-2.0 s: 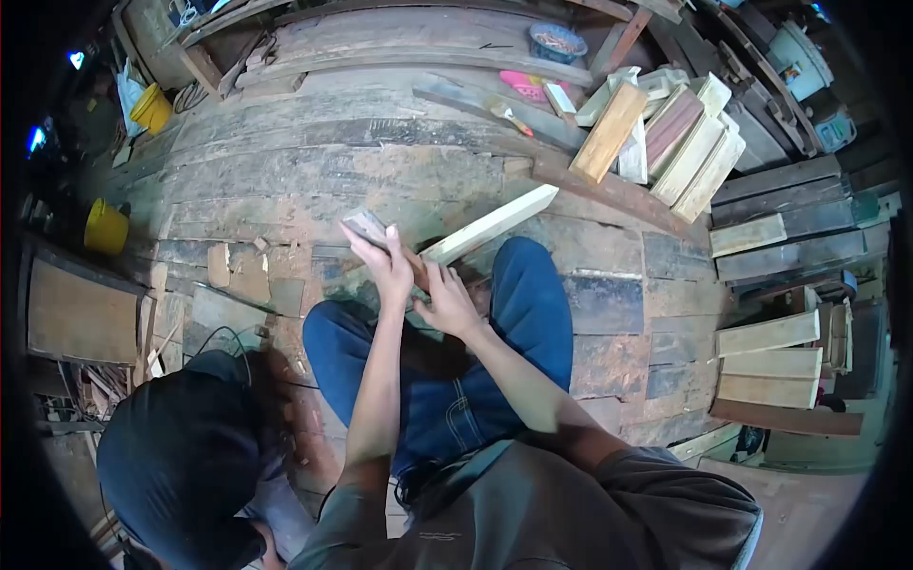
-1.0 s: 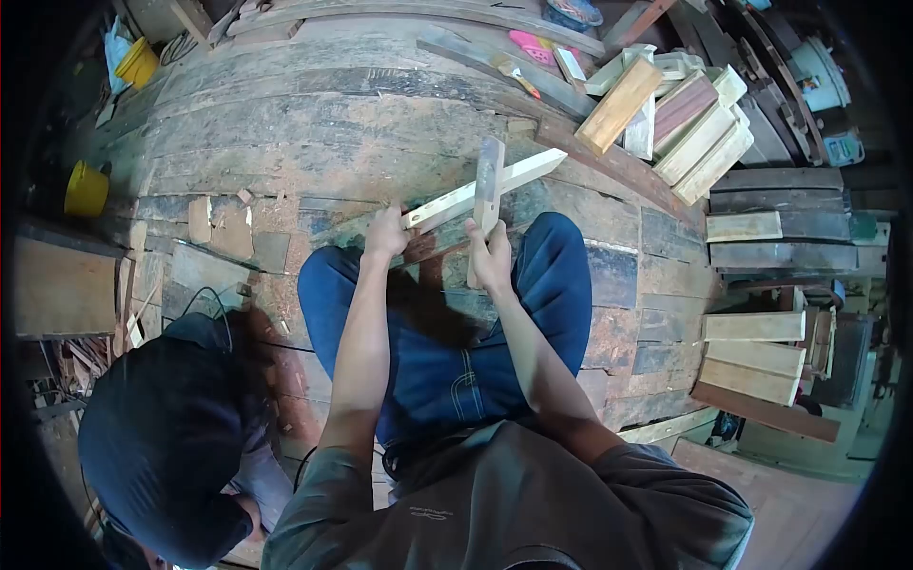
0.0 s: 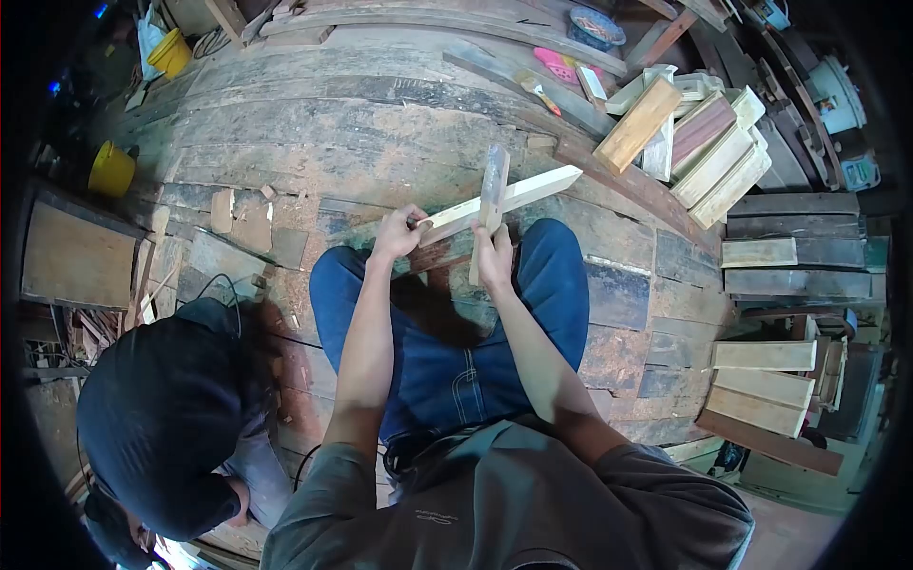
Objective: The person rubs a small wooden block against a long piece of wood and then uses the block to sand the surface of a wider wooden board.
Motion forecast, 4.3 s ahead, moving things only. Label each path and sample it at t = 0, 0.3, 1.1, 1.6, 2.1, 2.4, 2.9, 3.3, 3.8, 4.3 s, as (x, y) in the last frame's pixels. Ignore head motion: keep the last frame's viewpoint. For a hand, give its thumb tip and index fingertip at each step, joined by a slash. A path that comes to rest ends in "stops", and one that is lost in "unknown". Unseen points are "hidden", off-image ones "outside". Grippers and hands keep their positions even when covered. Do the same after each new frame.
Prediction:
wooden sanding block: (489, 211) (490, 210) (487, 210) (495, 197) (500, 210) (493, 224) (476, 232) stops
pale yellow wooden board: (496, 204) (499, 203) (497, 205) (501, 203) (499, 204) (494, 202) (458, 204) stops
left hand: (426, 222)/(422, 218) (431, 224)/(426, 218) (430, 238)/(424, 217) (429, 238)/(424, 216) (436, 237)/(421, 204) (430, 235)/(424, 216) (394, 237)/(392, 218) stops
right hand: (476, 222)/(486, 227) (477, 220)/(488, 225) (474, 221)/(485, 223) (484, 211)/(494, 196) (489, 193)/(517, 174) (481, 209)/(506, 178) (461, 219)/(481, 184) (459, 220)/(475, 179) (462, 219)/(484, 180) (458, 223)/(484, 186)

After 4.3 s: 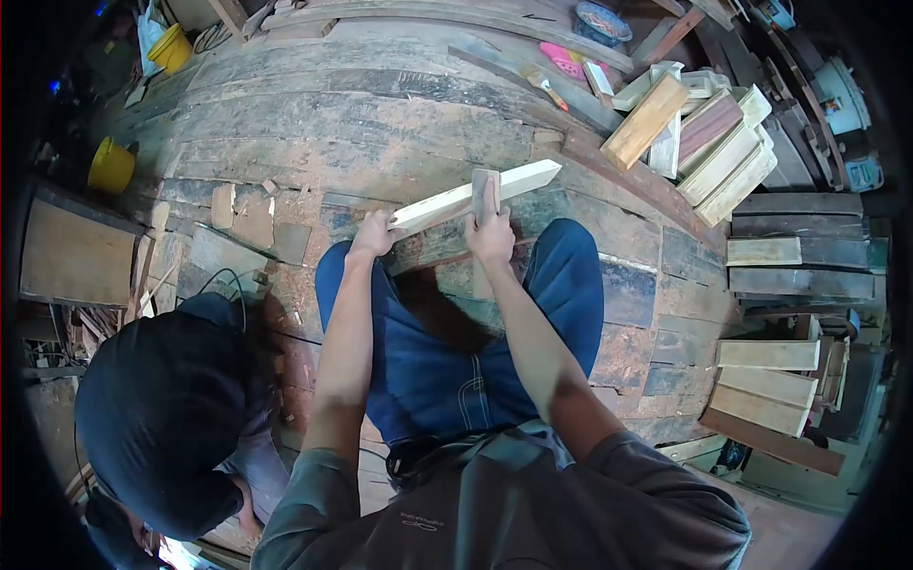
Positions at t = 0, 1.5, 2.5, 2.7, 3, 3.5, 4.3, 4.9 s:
wooden sanding block: (485, 228) (456, 242) (468, 226) (466, 225) (466, 227) (467, 225) (468, 224) (465, 214)
pale yellow wooden board: (471, 199) (483, 197) (490, 195) (492, 195) (496, 197) (501, 197) stops
left hand: (401, 231)/(393, 215) (398, 232)/(390, 214) (412, 224)/(403, 204) (419, 218)/(415, 200) (417, 218)/(415, 212) (414, 218)/(413, 214) stops
right hand: (466, 218)/(493, 180) (439, 235)/(453, 190) (453, 218)/(474, 173) (451, 216)/(474, 173) (452, 217)/(475, 173) (451, 215)/(477, 172) (462, 199)/(484, 165) (490, 178)/(472, 169)

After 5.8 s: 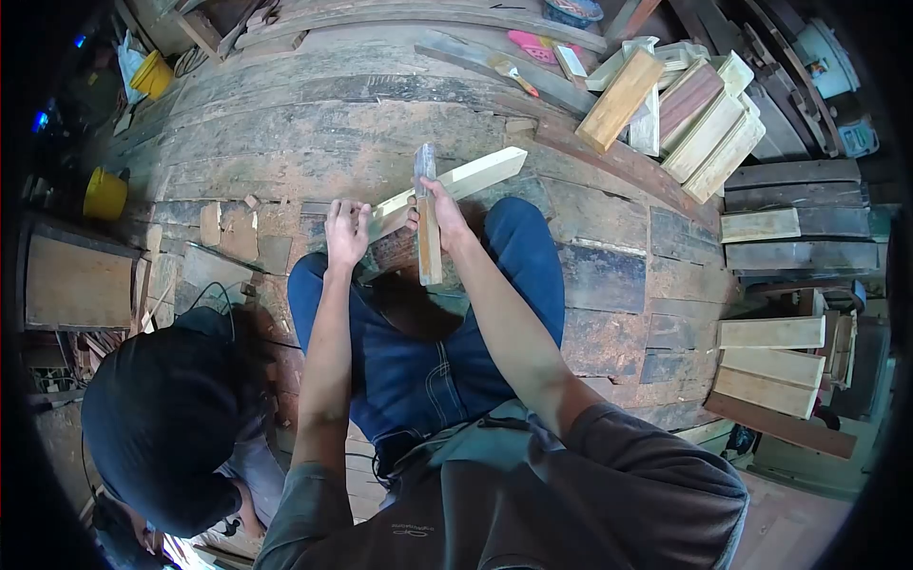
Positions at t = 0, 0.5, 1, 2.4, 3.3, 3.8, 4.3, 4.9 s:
wooden sanding block: (428, 215) (422, 219) (411, 223) (410, 183) (435, 187) (441, 175) (458, 172) (455, 166)
left hand: (365, 206)/(359, 207) (384, 206)/(375, 204) (428, 238)/(392, 213) (442, 276)/(439, 237) (466, 300)/(476, 260) (483, 275)/(467, 203) (494, 306)/(476, 240) (479, 239)/(472, 184)
right hand: (423, 176)/(414, 192) (414, 180)/(408, 191) (399, 188)/(395, 198) (404, 169)/(406, 170) (435, 150)/(438, 149) (442, 151)/(451, 142) (469, 138)/(471, 143) (452, 156)/(457, 150)

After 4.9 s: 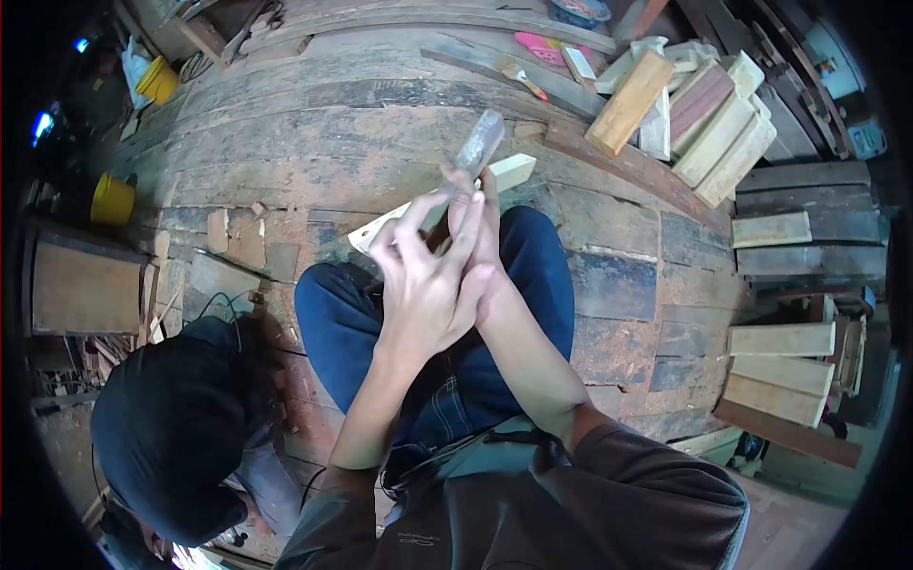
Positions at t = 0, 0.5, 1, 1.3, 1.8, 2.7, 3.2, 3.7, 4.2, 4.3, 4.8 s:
wooden sanding block: (459, 180) (463, 217) (442, 227) (439, 232) stops
pale yellow wooden board: (437, 208) (437, 208) (416, 206) (416, 208) stops
left hand: (483, 262)/(476, 204) (342, 210)/(333, 217) (361, 225)/(347, 215) (373, 230)/(360, 221) (387, 237)/(377, 222) (384, 234)/(383, 229) stops
right hand: (456, 170)/(462, 163) (457, 181)/(485, 172) (423, 214)/(453, 171) (422, 220)/(444, 170) stops

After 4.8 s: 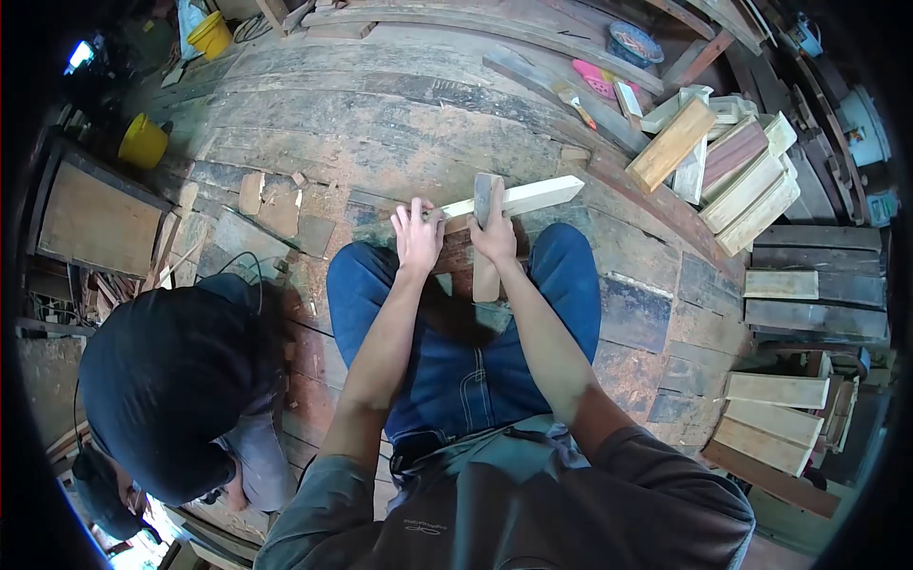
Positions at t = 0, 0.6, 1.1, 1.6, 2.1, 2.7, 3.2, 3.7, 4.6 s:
left hand: (440, 226)/(440, 217) (440, 220)/(436, 217) (430, 212)/(425, 210) (432, 214)/(421, 202) (433, 219)/(421, 213) (438, 224)/(426, 209) (435, 228)/(433, 219) (438, 229)/(432, 221) (440, 225)/(431, 212)

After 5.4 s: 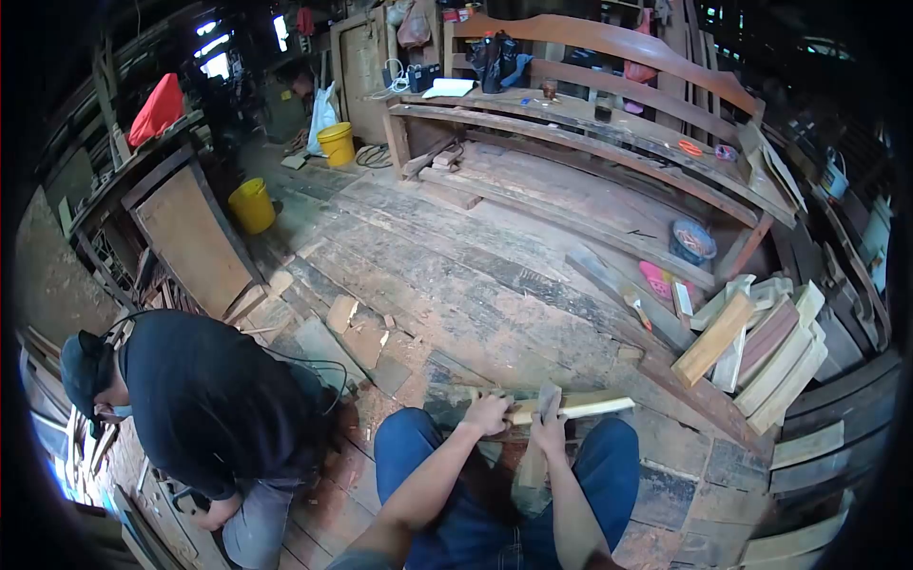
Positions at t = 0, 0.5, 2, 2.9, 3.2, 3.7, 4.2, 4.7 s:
wooden sanding block: (541, 435) (545, 438) (519, 441) (514, 436) (529, 437) (529, 438) (474, 425) (464, 425)
pale yellow wooden board: (559, 408) (546, 422) (517, 412) stops
left hand: (506, 425)/(510, 404) (501, 451)/(513, 405) (471, 453)/(480, 411) (487, 422)/(467, 387) (545, 425)/(515, 393) (541, 420)/(520, 397) (487, 403)/(467, 383) (476, 403)/(462, 383)
right hand: (532, 413)/(562, 389) (537, 416)/(566, 393) (511, 423)/(541, 399) (514, 407)/(532, 389) (543, 374)/(558, 371) (547, 382)/(563, 370) stops

